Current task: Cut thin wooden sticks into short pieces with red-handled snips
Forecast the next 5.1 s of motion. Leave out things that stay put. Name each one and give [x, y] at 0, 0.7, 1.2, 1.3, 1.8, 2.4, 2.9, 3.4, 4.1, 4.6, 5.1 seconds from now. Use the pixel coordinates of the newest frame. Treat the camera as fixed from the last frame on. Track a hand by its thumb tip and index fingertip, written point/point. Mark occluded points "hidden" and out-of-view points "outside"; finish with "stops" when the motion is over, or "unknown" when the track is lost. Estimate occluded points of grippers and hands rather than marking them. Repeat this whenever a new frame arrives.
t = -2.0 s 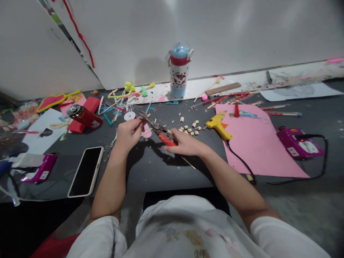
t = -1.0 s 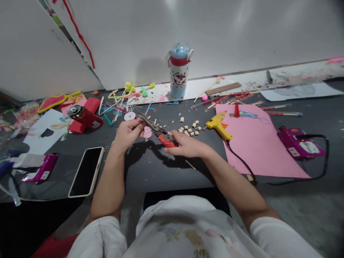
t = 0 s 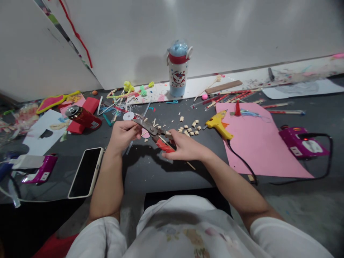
red-handled snips: [156, 137] [157, 134] [156, 133] [157, 134] [157, 135] [164, 124] [163, 125] [199, 101] [205, 99] [210, 97] [208, 98]
short thin wooden stick: [141, 127] [143, 125] [142, 124] [142, 125] [142, 126] [152, 128] [153, 127] [161, 110] [171, 108] [177, 107] [182, 107]
left hand: [142, 126]/[142, 132] [144, 125]/[144, 131] [141, 128]/[143, 132] [140, 128]/[143, 134] [142, 127]/[143, 134] [149, 127]/[152, 130] [152, 126]/[154, 129] [163, 113]/[162, 117] [175, 98]/[173, 98] [180, 112]/[176, 112] [181, 114]/[178, 111]
right hand: [163, 155]/[168, 141] [163, 152]/[170, 144] [162, 152]/[170, 140] [162, 154]/[169, 140] [163, 154]/[170, 143] [169, 138]/[174, 136] [166, 137]/[172, 137] [189, 110]/[192, 115] unknown

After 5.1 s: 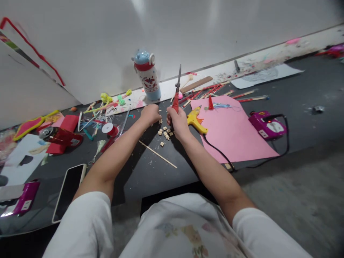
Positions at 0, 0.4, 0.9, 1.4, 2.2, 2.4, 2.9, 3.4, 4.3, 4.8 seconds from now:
short thin wooden stick: [160, 111] [157, 110] [150, 118] [152, 119] [153, 121] [153, 121] [135, 127] [131, 130] [135, 134] [134, 134]
left hand: [159, 117]/[157, 115] [157, 116]/[155, 115] [152, 125]/[149, 124] [152, 126]/[149, 122] [152, 125]/[150, 122] [152, 125]/[150, 123] [139, 130]/[136, 133] [137, 133]/[134, 136] [140, 136]/[139, 137] [137, 137]/[137, 137]

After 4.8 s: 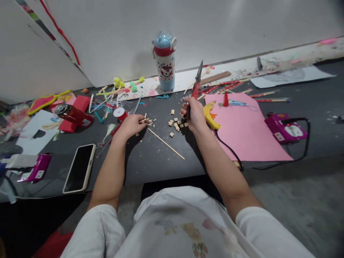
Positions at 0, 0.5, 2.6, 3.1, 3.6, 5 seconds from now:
red-handled snips: [196, 90] [179, 97] hidden [151, 122] [149, 123] [148, 123]
short thin wooden stick: [144, 120] [138, 115] [126, 105] [127, 102] [133, 107] [134, 105]
short thin wooden stick: [147, 123] [144, 122] [137, 122] stops
left hand: [147, 124]/[147, 124] [148, 117]/[148, 118] [124, 101]/[126, 102] [129, 102]/[131, 100] [133, 109]/[136, 106] [134, 108]/[136, 111]
right hand: [184, 96]/[190, 102] [171, 106]/[176, 109] unknown

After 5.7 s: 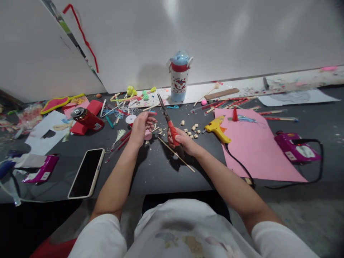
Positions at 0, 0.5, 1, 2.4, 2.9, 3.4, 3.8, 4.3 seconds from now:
left hand: [149, 112]/[155, 115] [174, 135]/[172, 122] [172, 141]/[170, 120] [151, 118]/[148, 106] [148, 116]/[150, 115] [148, 116]/[150, 117] [148, 117]/[149, 119] [147, 117]/[148, 120]

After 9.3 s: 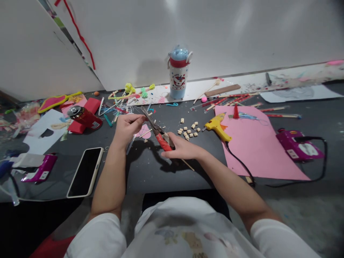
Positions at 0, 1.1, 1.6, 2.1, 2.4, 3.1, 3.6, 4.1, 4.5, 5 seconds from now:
red-handled snips: [158, 134] [170, 121] [181, 114] [187, 113] [189, 113] [192, 114] [192, 113] [193, 110] [198, 106] [199, 105]
short thin wooden stick: [147, 115] [148, 115] [159, 122] [169, 132] [169, 132] [174, 137] [177, 141] [177, 140] [176, 137] [173, 133]
left hand: [146, 118]/[146, 123] [148, 116]/[150, 118] [160, 123]/[162, 126] [170, 132]/[170, 135] [169, 133]/[171, 134] [174, 140]/[177, 139] [174, 145]/[179, 143] [175, 143]/[178, 142] [176, 139]/[177, 140] [172, 133]/[176, 133]
right hand: [161, 155]/[166, 144] [169, 133]/[173, 134] [176, 124]/[180, 127] [183, 119]/[182, 122] [184, 118]/[184, 120] [185, 115]/[187, 119] [185, 116]/[186, 120] stops

